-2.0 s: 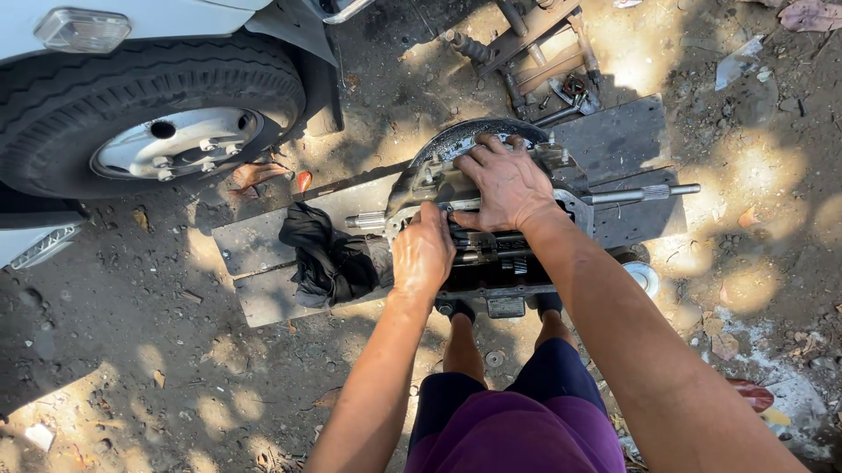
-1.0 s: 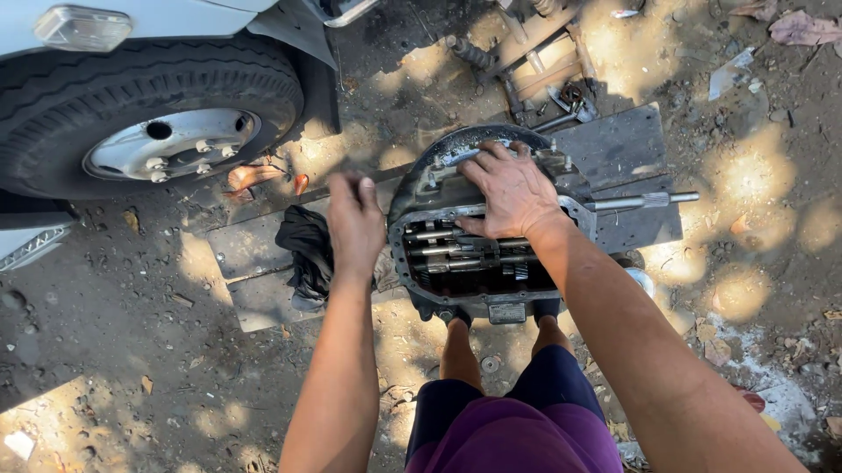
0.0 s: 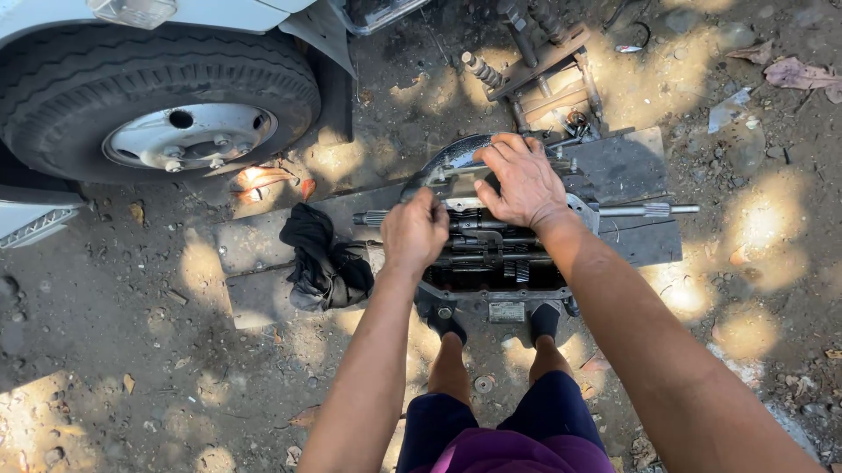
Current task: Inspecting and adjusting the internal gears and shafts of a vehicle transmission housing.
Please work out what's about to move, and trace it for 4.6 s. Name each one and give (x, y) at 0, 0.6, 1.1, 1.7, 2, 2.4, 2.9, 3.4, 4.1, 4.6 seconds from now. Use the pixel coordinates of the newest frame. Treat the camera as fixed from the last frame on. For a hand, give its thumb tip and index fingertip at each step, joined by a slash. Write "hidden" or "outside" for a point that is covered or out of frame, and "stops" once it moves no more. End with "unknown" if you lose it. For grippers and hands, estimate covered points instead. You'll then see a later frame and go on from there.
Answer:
open metal transmission housing with gears and shafts: (497, 231) (501, 228) (491, 221) (493, 217) stops
left hand: (441, 211)/(434, 213) (462, 210)/(455, 212) (456, 209)/(449, 214) (464, 203)/(457, 210) (457, 207)/(449, 215) (458, 208)/(450, 213) (462, 208)/(453, 209) (476, 203)/(466, 207) (462, 177)/(455, 184) (476, 198)/(470, 203)
right hand: (478, 185)/(476, 157) (525, 174)/(565, 136) (537, 163)/(571, 138) (542, 165)/(569, 143) stops

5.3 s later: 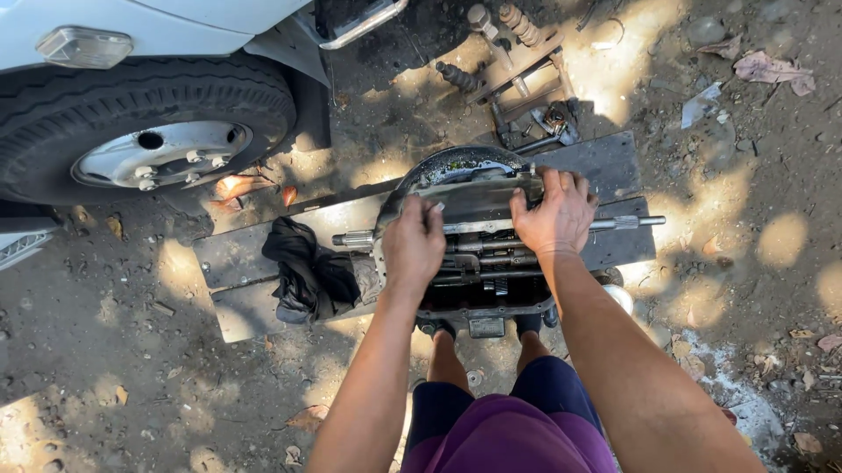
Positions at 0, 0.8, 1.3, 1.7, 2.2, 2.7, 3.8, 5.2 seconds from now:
left hand: (440, 211)/(436, 211) (468, 222)/(466, 216) (450, 220)/(444, 214) (439, 231)/(424, 217) (486, 228)/(481, 215) (472, 235)/(469, 223) (427, 239)/(421, 248) (446, 232)/(437, 241)

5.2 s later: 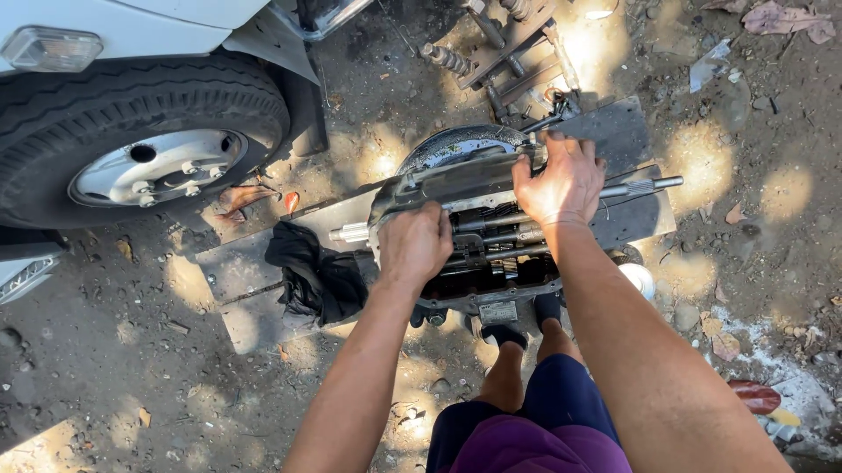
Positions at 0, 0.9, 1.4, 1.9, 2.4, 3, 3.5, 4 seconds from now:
left hand: (444, 218)/(436, 228) (454, 216)/(445, 224) (436, 218)/(431, 228) (464, 214)/(454, 222) (432, 220)/(426, 230) (452, 219)/(443, 230) (451, 217)/(442, 231) (465, 216)/(457, 227)

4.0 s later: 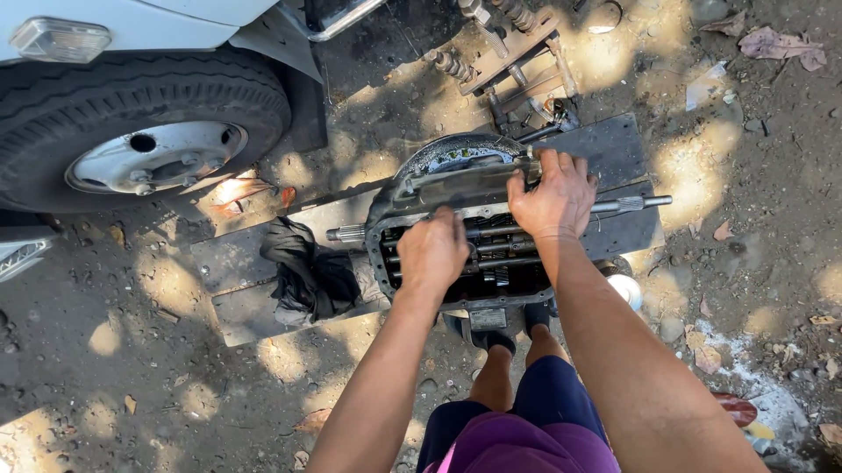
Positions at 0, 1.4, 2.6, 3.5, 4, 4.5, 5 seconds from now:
left hand: (463, 224)/(455, 234) (450, 227)/(441, 240) (460, 219)/(453, 230) (470, 215)/(463, 227) (450, 227)/(443, 237) stops

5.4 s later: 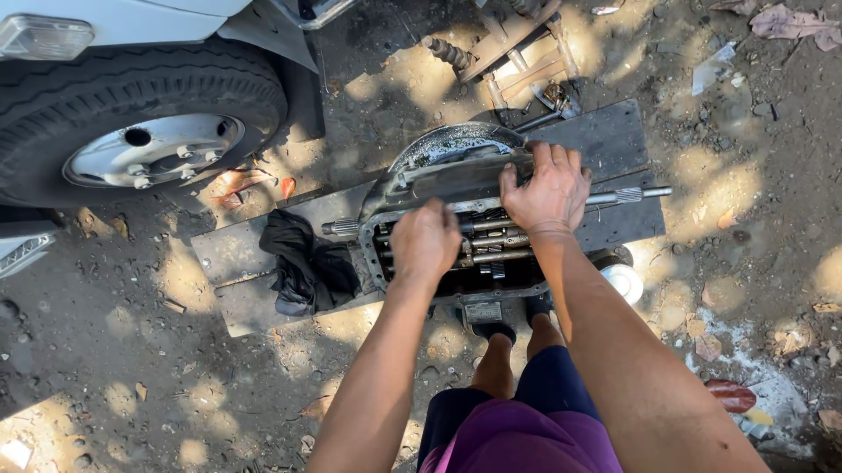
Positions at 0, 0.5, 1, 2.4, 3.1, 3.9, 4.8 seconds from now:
left hand: (451, 214)/(448, 225) (436, 221)/(436, 233) (433, 220)/(429, 232) (440, 218)/(439, 226) (436, 215)/(432, 223) (448, 206)/(441, 216) (420, 220)/(419, 230)

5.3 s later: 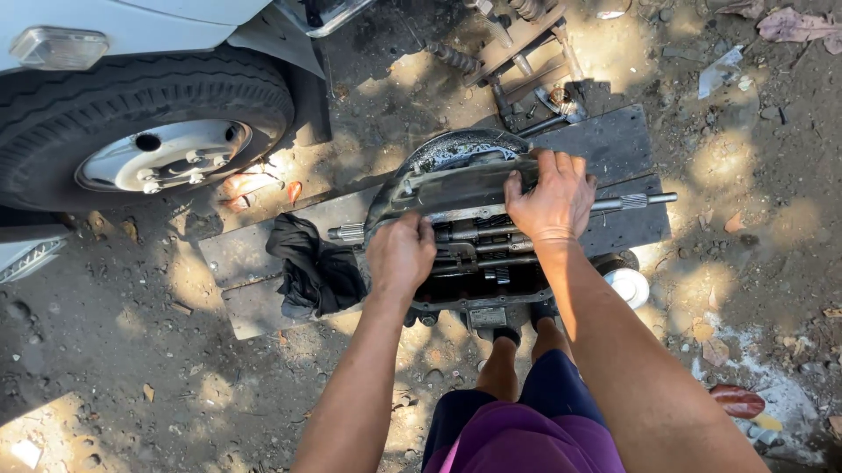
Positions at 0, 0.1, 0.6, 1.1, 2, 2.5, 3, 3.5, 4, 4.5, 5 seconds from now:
left hand: (423, 223)/(423, 234) (433, 221)/(430, 235) (429, 223)/(424, 234) (428, 228)/(422, 239) (436, 220)/(433, 230) (429, 224)/(424, 236) (447, 210)/(445, 222) (440, 215)/(439, 229) (444, 224)/(442, 234) (478, 185)/(477, 191) (446, 208)/(443, 221)

